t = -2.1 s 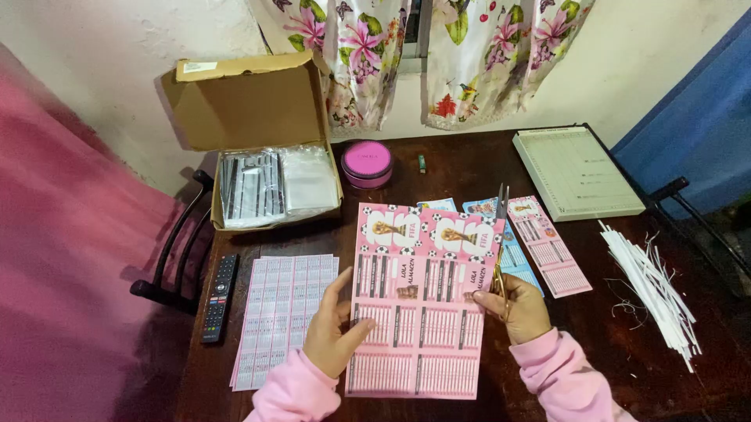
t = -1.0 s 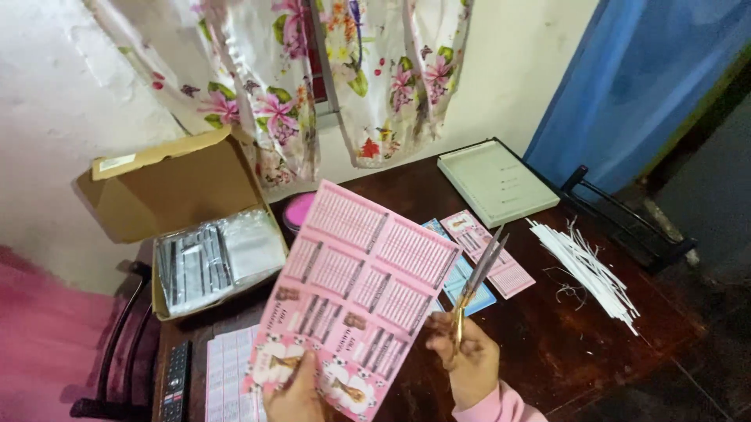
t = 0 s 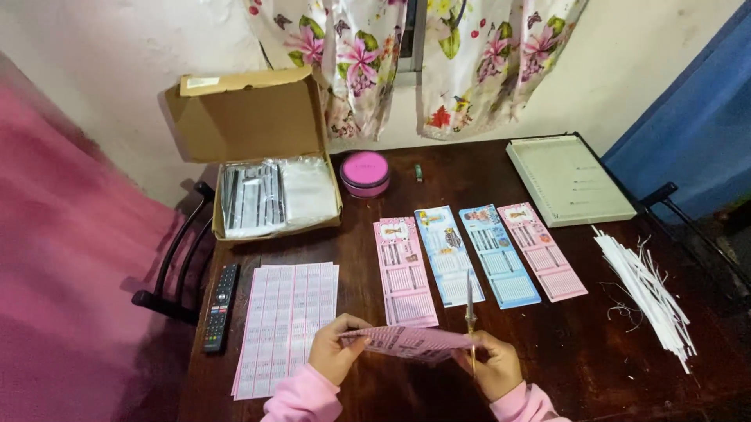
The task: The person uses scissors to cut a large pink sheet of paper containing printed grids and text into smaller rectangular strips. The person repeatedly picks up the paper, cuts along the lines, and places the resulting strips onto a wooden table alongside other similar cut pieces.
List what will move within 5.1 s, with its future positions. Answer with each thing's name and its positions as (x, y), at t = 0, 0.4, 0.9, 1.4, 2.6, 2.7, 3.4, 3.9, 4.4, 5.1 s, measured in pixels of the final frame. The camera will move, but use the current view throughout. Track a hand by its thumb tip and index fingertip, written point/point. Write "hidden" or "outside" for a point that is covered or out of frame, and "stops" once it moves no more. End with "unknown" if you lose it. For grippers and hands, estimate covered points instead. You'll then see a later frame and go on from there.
pink printed FIFA sheet: (406, 341) (394, 340) (383, 296) (324, 261) (295, 247) (296, 247) (290, 245) (286, 243) (286, 243) (312, 259)
gold-handled scissors: (471, 319) (455, 319) (460, 270) (473, 302) (452, 359) stops
left hand: (367, 339)/(367, 332) (368, 346)/(370, 329) (341, 330)/(344, 304) (305, 315)/(295, 271) (283, 316)/(263, 271) (285, 318)/(263, 273) (283, 317)/(260, 275) (279, 319)/(258, 275) (278, 318)/(257, 274) (294, 326)/(280, 285)
right hand: (455, 352)/(456, 342) (444, 352)/(448, 346) (446, 296)/(446, 292) (473, 359)/(472, 352) (461, 420)/(469, 414) (461, 420)/(468, 413) (463, 418)/(477, 416) (463, 419)/(486, 416) (461, 414)/(486, 416) (456, 405)/(471, 410)

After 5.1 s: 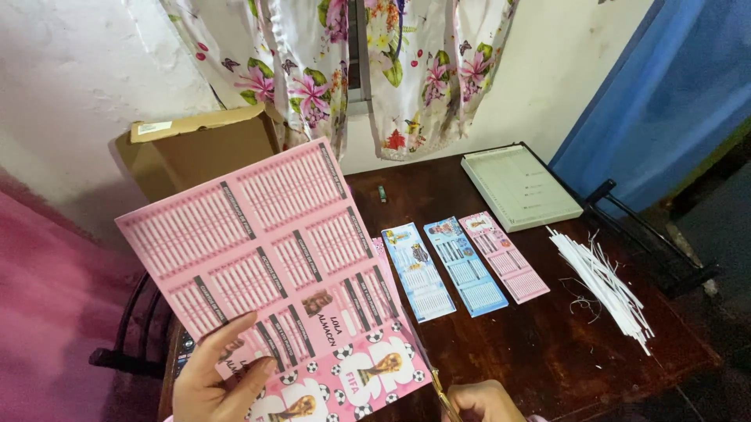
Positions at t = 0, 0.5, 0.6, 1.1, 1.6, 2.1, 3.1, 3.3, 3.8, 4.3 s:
pink printed FIFA sheet: (282, 291) (284, 293) (284, 293) (282, 290) (285, 295) (305, 308) (295, 300) (294, 300) (315, 309) (320, 314)
gold-handled scissors: (433, 374) (434, 371) (434, 372) (434, 374) (434, 378) (435, 368) (433, 370) (432, 369) (437, 367) (439, 358)
left hand: (268, 362)/(250, 321) (269, 365)/(255, 324) (270, 366)/(255, 325) (270, 366)/(253, 326) (273, 373)/(253, 333) (288, 384)/(275, 348) (284, 389)/(268, 351) (284, 388)/(268, 351) (294, 397)/(282, 358) (298, 396)/(289, 359)
right hand: outside outside outside outside outside (435, 410)/(442, 405) (435, 419)/(460, 417) (435, 418)/(463, 418) (435, 414)/(445, 410) (432, 407)/(448, 406)

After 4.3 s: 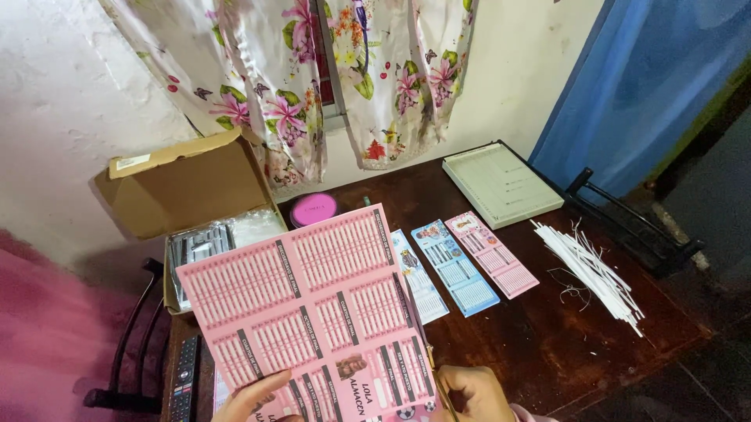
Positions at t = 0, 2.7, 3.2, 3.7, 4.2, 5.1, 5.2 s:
pink printed FIFA sheet: (311, 326) (322, 324) (335, 317) (406, 295) (481, 284) (480, 241) (466, 237)
gold-handled scissors: (429, 356) (429, 343) (439, 336) (529, 312) (609, 289) (616, 271) (611, 280)
right hand: (426, 404)/(443, 403) (418, 388)/(442, 384) (433, 378)/(447, 375) (515, 350)/(526, 355) (596, 319)/(605, 331) (607, 300)/(607, 306) (602, 307)/(599, 310)

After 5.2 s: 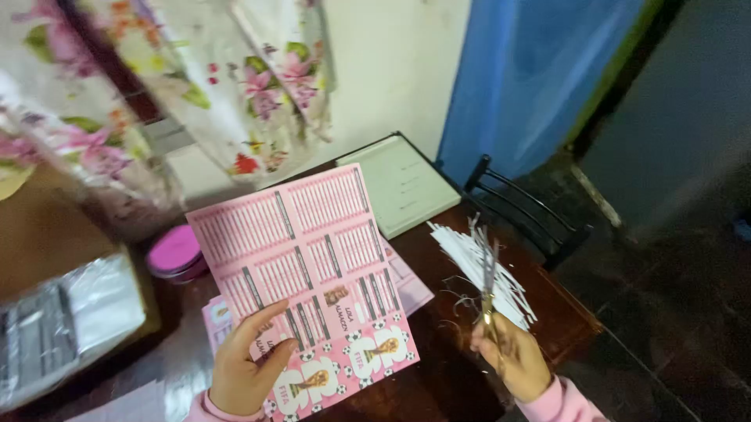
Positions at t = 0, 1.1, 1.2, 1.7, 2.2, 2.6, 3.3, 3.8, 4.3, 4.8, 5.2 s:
pink printed FIFA sheet: (310, 291) outside outside outside outside outside outside outside outside outside outside
gold-handled scissors: (487, 305) outside outside outside outside outside outside outside outside outside outside
left hand: (290, 345)/(279, 305) outside outside outside outside outside outside outside outside outside outside
right hand: (477, 339)/(477, 339) outside outside outside outside outside outside outside outside outside outside

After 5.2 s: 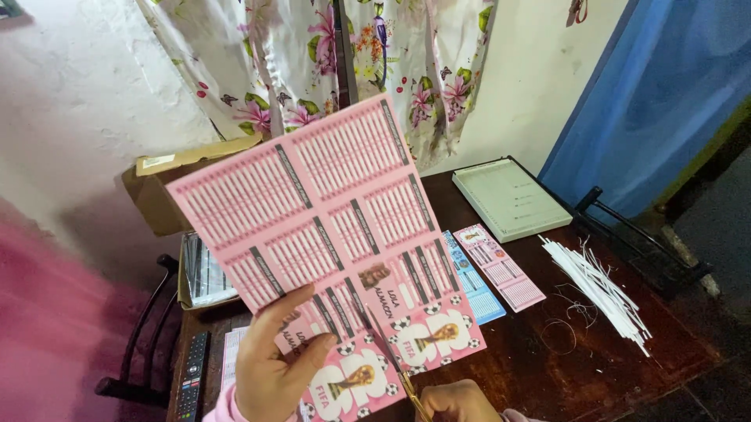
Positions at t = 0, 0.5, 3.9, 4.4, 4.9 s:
pink printed FIFA sheet: (333, 256) (334, 262) (359, 285) (364, 284) (360, 304)
left hand: (330, 338)/(305, 292) (335, 348)/(311, 305) (329, 358)/(305, 313) (329, 355)/(308, 307) (328, 350)/(311, 311)
right hand: (420, 420)/outside (424, 405)/(441, 414) (425, 388)/(432, 393) unknown

